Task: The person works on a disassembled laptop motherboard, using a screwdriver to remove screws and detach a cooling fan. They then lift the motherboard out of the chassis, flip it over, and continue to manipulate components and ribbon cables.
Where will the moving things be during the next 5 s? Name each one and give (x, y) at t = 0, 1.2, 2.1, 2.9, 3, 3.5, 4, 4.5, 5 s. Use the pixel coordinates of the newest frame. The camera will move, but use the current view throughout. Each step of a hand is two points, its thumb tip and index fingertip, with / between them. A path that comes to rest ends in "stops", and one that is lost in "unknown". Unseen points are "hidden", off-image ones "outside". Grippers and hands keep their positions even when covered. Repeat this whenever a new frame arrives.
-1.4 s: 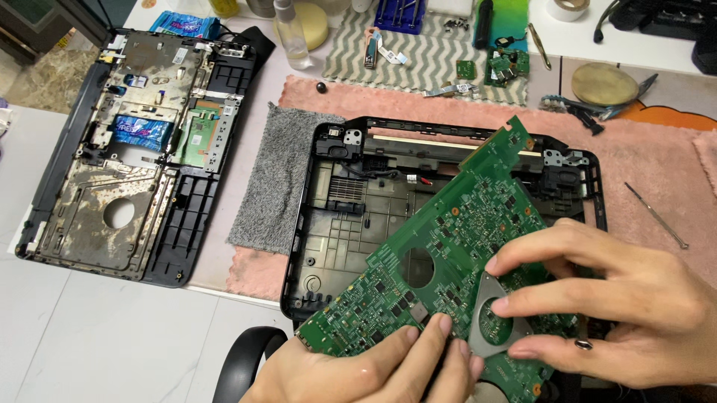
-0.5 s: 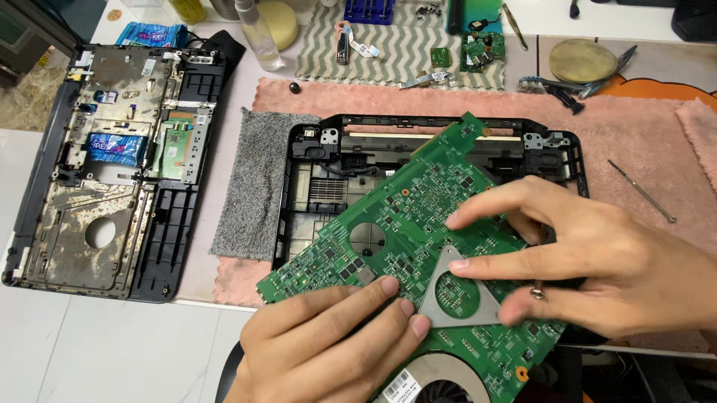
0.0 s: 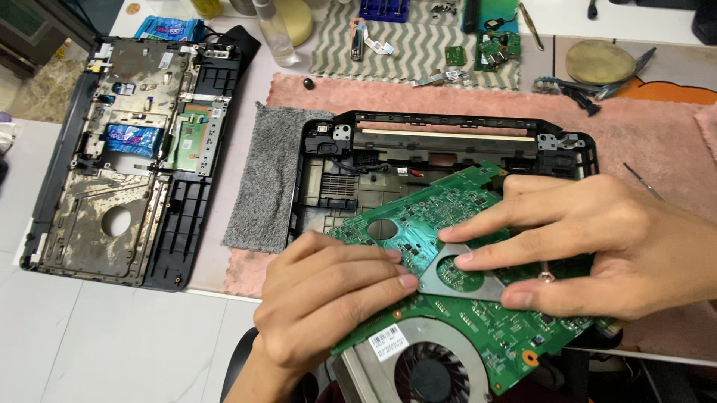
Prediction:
green laptop motherboard with cooling fan: (459, 274) (452, 281) (464, 213) (467, 259) (465, 252) (433, 240) (426, 245) stops
thin silver precision screwdriver: (544, 271) (519, 253) hidden hidden hidden (588, 147) (481, 199) (474, 204) (478, 211)
triangular metal backplate: (459, 274) (442, 270) hidden hidden hidden hidden hidden hidden hidden
left hand: (384, 302)/(417, 285) (345, 305)/(399, 289) (392, 258)/(369, 240) (355, 248)/(379, 254) (358, 255)/(364, 265) (345, 250)/(380, 219) (345, 246)/(390, 211) (341, 243)/(387, 209) (347, 249)/(370, 233)
right hand: (508, 304)/(458, 265) (499, 284)/(441, 256) (595, 191)/(554, 173) (551, 173)/(507, 183) (543, 167)/(525, 175) (592, 162)/(574, 151) (492, 188)/(479, 186) (484, 196)/(479, 201) (483, 216)/(487, 212)

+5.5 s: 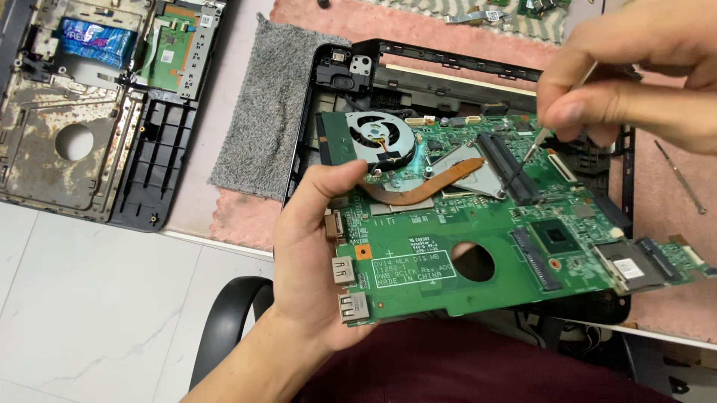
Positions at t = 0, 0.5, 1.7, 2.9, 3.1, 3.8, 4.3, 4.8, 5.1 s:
green laptop motherboard with cooling fan: (470, 213) (462, 210) (459, 190) (521, 171) (548, 176) (674, 189) (562, 177) (531, 167) (541, 169)
thin silver precision screwdriver: (555, 121) (547, 118) (553, 173) (620, 131) (631, 148) (698, 191) (701, 177) (611, 221) (599, 213)
left hand: (364, 166)/(427, 152) (355, 166)/(419, 159) (406, 242)/(445, 222) (531, 288)/(469, 196) (567, 311)/(536, 243) (708, 371)/(638, 153) (547, 330)/(516, 232) (510, 291)/(516, 214) (519, 296)/(529, 199)
right hand: (551, 110)/(553, 127) (545, 110)/(542, 124) (556, 183)/(583, 180) (648, 160)/(637, 127) (654, 178)/(653, 142) (708, 220)/outside (687, 214)/(696, 161) (630, 245)/(629, 212) (622, 236)/(612, 207)

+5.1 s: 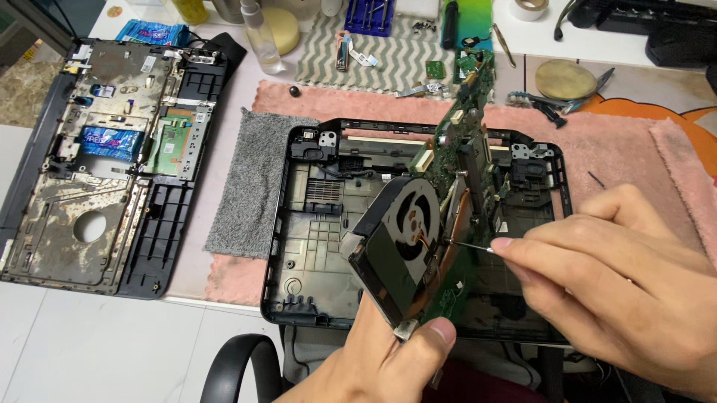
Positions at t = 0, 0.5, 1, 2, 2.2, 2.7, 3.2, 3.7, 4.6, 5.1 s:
green laptop motherboard with cooling fan: (448, 218) (455, 218) (455, 223) (324, 263) (338, 265) (455, 248) (451, 249) (447, 248) (442, 247) (441, 247)
thin silver precision screwdriver: (493, 251) (505, 261) (495, 256) (640, 171) (657, 195) (514, 209) (450, 207) (449, 215) (429, 220) (438, 226)
left hand: (440, 326)/(448, 243) (451, 331)/(446, 247) (448, 335)/(451, 250) (213, 272)/(218, 251) (240, 237)/(254, 243) (375, 218)/(410, 240) (392, 232)/(413, 237) (404, 246)/(410, 244) (404, 248)/(411, 241) (404, 248)/(411, 238)
right hand: (515, 267)/(498, 245) (513, 275)/(521, 258) (508, 274)/(510, 255) (650, 202)/(655, 180) (675, 206)/(657, 193) (520, 218)/(518, 193) (451, 207)/(437, 192) (448, 220)/(422, 206) (439, 217)/(455, 213) (436, 244)/(470, 218)

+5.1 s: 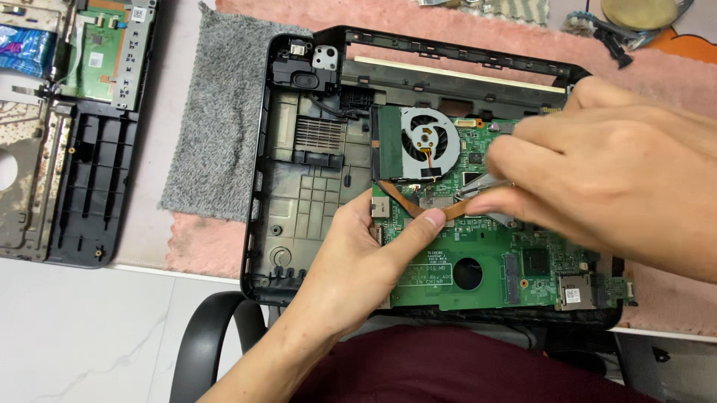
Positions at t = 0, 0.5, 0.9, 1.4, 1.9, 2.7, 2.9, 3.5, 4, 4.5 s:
thin silver precision screwdriver: (482, 189) (472, 193) (475, 192) (471, 190) (541, 219) (537, 225) (536, 225) (534, 225) (532, 225) hidden
right hand: (478, 213)/(526, 182) (473, 199)/(551, 199) (476, 216)/(545, 192) (478, 198)/(524, 196) (557, 222)/(551, 213) (526, 239)/(608, 245) (521, 240)/(635, 252) (522, 237)/(608, 244) (541, 226)/(556, 219) (530, 237)/(563, 221)

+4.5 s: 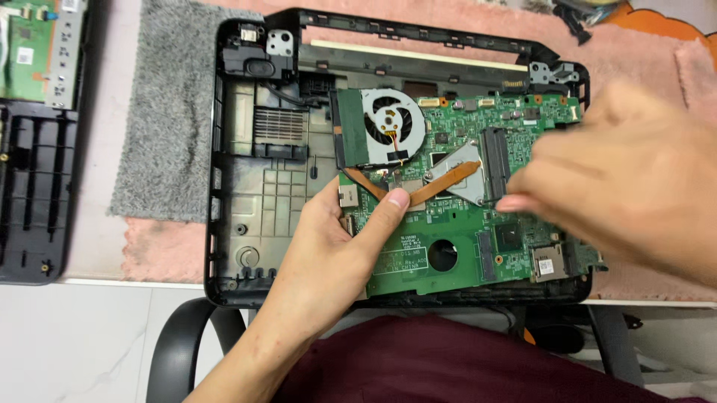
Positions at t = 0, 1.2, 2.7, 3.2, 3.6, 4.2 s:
green laptop motherboard with cooling fan: (459, 199) (464, 202) (491, 199) (456, 189) (432, 160) (417, 176)
left hand: (401, 196)/(411, 191) (405, 198)/(414, 188) (395, 189)/(397, 181) (340, 201)/(321, 163) outside/(18, 78) (177, 233)/(202, 200)
right hand: (500, 217)/(530, 199) (492, 157)/(539, 126) (612, 154)/(590, 140) (540, 182)/(540, 141) (524, 171)/(530, 124) (508, 186)/(509, 140)

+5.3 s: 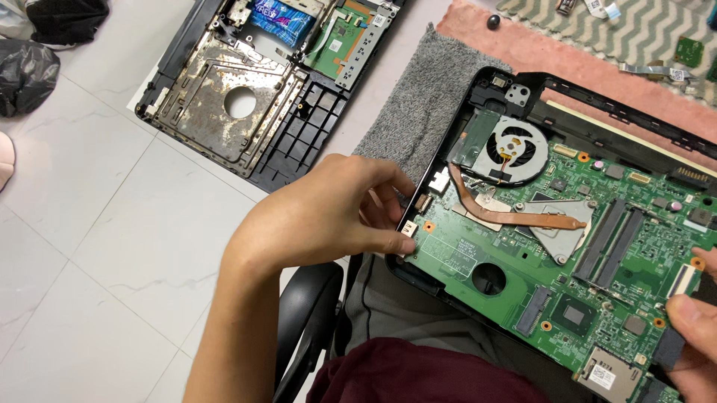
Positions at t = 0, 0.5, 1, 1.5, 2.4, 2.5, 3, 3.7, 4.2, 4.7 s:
green laptop motherboard with cooling fan: (555, 244) (552, 238) (556, 231) (542, 236) (515, 253) (531, 245) (530, 209) (517, 215) (532, 229) (557, 239)
left hand: (412, 259)/(410, 209) (422, 231)/(407, 213) (429, 213)/(423, 188) (426, 208)/(422, 186) (407, 213)/(408, 184) (404, 214)/(405, 191) (397, 207)/(397, 185) (397, 206)/(397, 191) (413, 204)/(408, 183) (420, 207)/(421, 184)
right hand: (667, 303)/(698, 258) (679, 297)/(698, 258) (670, 372)/(688, 293) (636, 287)/(647, 240) (616, 302)/(666, 338) (692, 317)/(623, 272) outside (623, 228)/(664, 161) (653, 176)/(661, 141) (693, 170)/(664, 132)

